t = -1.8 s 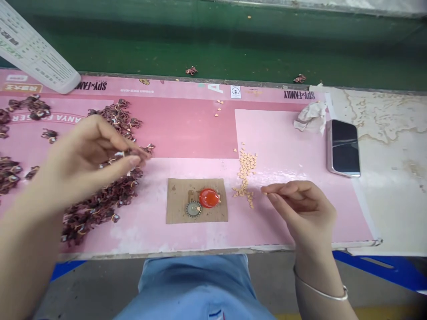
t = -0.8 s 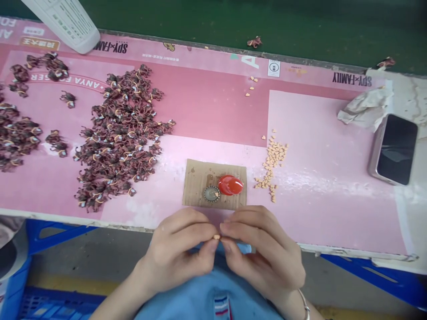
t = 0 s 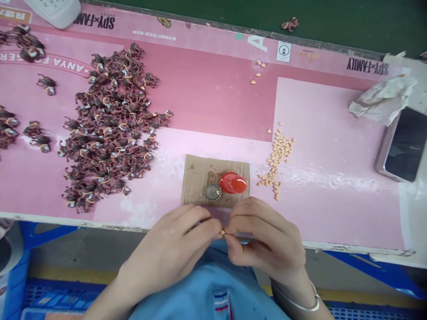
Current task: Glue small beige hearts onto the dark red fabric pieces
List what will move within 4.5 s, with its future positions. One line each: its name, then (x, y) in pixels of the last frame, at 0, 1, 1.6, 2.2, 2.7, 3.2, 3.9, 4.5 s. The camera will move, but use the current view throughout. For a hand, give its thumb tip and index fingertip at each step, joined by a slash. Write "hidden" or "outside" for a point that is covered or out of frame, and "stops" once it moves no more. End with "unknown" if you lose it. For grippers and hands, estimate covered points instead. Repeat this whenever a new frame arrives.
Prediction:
dark red small piece: hidden (195, 201) (213, 218) (229, 198) hidden hidden outside outside
small beige heart: (223, 232) (249, 187) (228, 230) hidden hidden hidden hidden hidden
small beige heart: hidden hidden hidden hidden hidden hidden (232, 227) (220, 230)
left hand: (212, 228)/(217, 233) (188, 206)/(212, 191) (211, 219)/(216, 211) (216, 210)/(220, 204) unknown
right hand: (228, 224)/(227, 239) (253, 182)/(253, 194) (230, 215)/(230, 238) (233, 222)/(220, 202) (288, 197)/(286, 197) (287, 198)/(275, 198) (237, 220)/(236, 229) (225, 220)/(222, 232)

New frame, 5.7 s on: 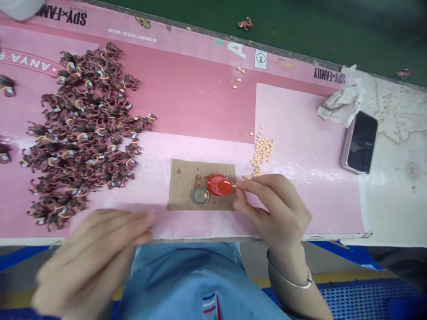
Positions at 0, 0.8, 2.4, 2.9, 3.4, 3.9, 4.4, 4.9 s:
dark red small piece: hidden (202, 225) hidden outside stops
dark red small piece: (147, 122) (147, 122) (147, 122) (147, 122) (148, 119) (140, 136) (191, 231) (195, 234)
small beige heart: (234, 186) (206, 220) hidden hidden hidden hidden hidden hidden
small beige heart: hidden hidden hidden hidden hidden (276, 188) (218, 228) (213, 227)
right hand: (244, 184)/(239, 190) (215, 215)/(208, 222) (269, 182)/(267, 181) (271, 181)/(265, 182) (271, 187)/(269, 186) (276, 190)/(280, 196) (228, 222)/(226, 247) (218, 223)/(227, 242)

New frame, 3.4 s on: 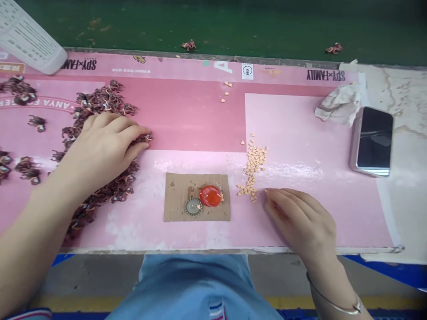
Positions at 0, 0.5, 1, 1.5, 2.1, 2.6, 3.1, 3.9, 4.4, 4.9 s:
dark red small piece: (145, 139) (130, 158) (174, 244) (180, 246) (174, 220) (187, 223) (192, 232) (169, 225) (133, 82) (161, 26)
small beige heart: hidden (268, 197) (200, 241) (197, 239) (225, 198) (217, 214) (207, 233) hidden hidden hidden
pile of beige hearts: (254, 167) (254, 167) (254, 167) (254, 167) (254, 167) (254, 167) (254, 167) (253, 167) (252, 182) (254, 178)
left hand: (150, 143)/(151, 138) (154, 160)/(162, 156) (193, 247)/(196, 245) (191, 233)/(194, 245) (182, 218)/(189, 212) (182, 221)/(190, 206) (185, 229)/(192, 225) (162, 214)/(183, 216) (125, 77)/(131, 77) (169, 28)/(154, 49)
right hand: (268, 196)/(264, 195) (269, 199)/(271, 206) (212, 234)/(202, 260) (203, 235)/(206, 255) (225, 203)/(231, 220) unknown

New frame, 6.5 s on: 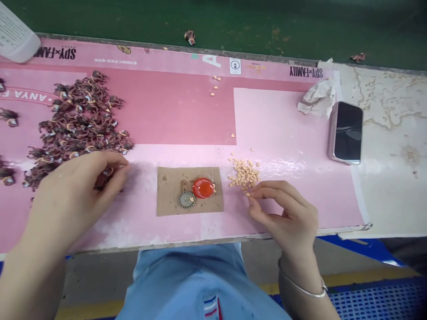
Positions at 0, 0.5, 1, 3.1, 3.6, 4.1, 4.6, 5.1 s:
dark red small piece: (104, 177) (122, 205) (159, 214) (138, 31) (288, 29) stops
small beige heart: (248, 195) (216, 188) (216, 188) hidden hidden hidden hidden hidden
small beige heart: hidden hidden hidden hidden (228, 220) (191, 247) (219, 196) (216, 189)
left hand: (124, 165)/(124, 167) (135, 207)/(141, 201) (154, 211)/(168, 216) (143, 17)/(128, 32) (202, 187)/(195, 194) (182, 245)/(189, 246) (121, 207)/(120, 196) (114, 196)/(107, 196)
right hand: (251, 192)/(251, 199) (221, 186)/(220, 193) (219, 186)/(219, 193) (260, 180)/(257, 180) (235, 210)/(230, 218) (200, 237)/(193, 249) (223, 196)/(221, 204) (220, 188)/(219, 196)

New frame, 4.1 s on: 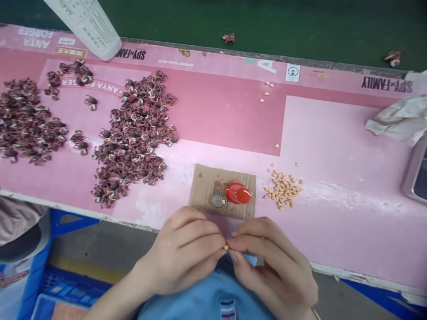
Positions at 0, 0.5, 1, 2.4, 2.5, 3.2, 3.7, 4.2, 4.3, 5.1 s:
dark red small piece: hidden hidden (150, 179) (217, 230) (220, 229) (232, 119) (207, 32) (245, 16) stops
small beige heart: (226, 247) (256, 204) (253, 197) (224, 236) (227, 234) hidden hidden hidden hidden hidden
left hand: (219, 243)/(223, 246) (158, 192)/(159, 181) (155, 180)/(150, 179) (216, 229)/(209, 228) (217, 226)/(210, 225) (216, 116)/(205, 110) (209, 23)/(197, 21) (187, 99)/(171, 104) (174, 135)/(170, 131) (148, 171)/(162, 163)
right hand: (235, 240)/(229, 250) (260, 205)/(258, 213) (257, 197)/(256, 204) (230, 237)/(223, 236) (237, 238)/(225, 234) (316, 206)/(307, 199) (310, 185)/(302, 187) (307, 194)/(298, 188) (309, 196)/(301, 189) (301, 206)/(290, 206)

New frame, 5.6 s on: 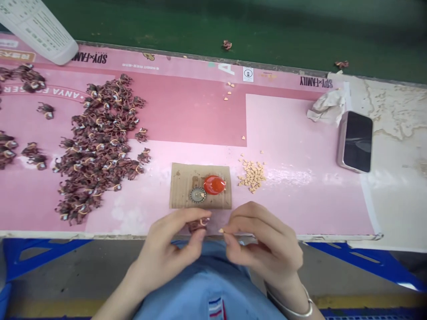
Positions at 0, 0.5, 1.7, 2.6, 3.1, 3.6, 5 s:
dark red small piece: (198, 225) (191, 234) (177, 206) (182, 210) (190, 217) (189, 216) (156, 33)
small beige heart: (222, 230) (206, 228) (224, 187) (227, 187) (210, 213) (194, 215) hidden
left hand: (191, 225)/(206, 218) (197, 223)/(203, 235) (168, 207)/(176, 200) (174, 211)/(182, 205) (186, 222)/(187, 230) (191, 223)/(190, 230) (164, 43)/(147, 17)
right hand: (230, 222)/(225, 235) (211, 222)/(210, 233) (232, 185)/(226, 193) (230, 187)/(230, 196) (214, 207)/(215, 220) (203, 212)/(198, 226) (270, 176)/(268, 176)

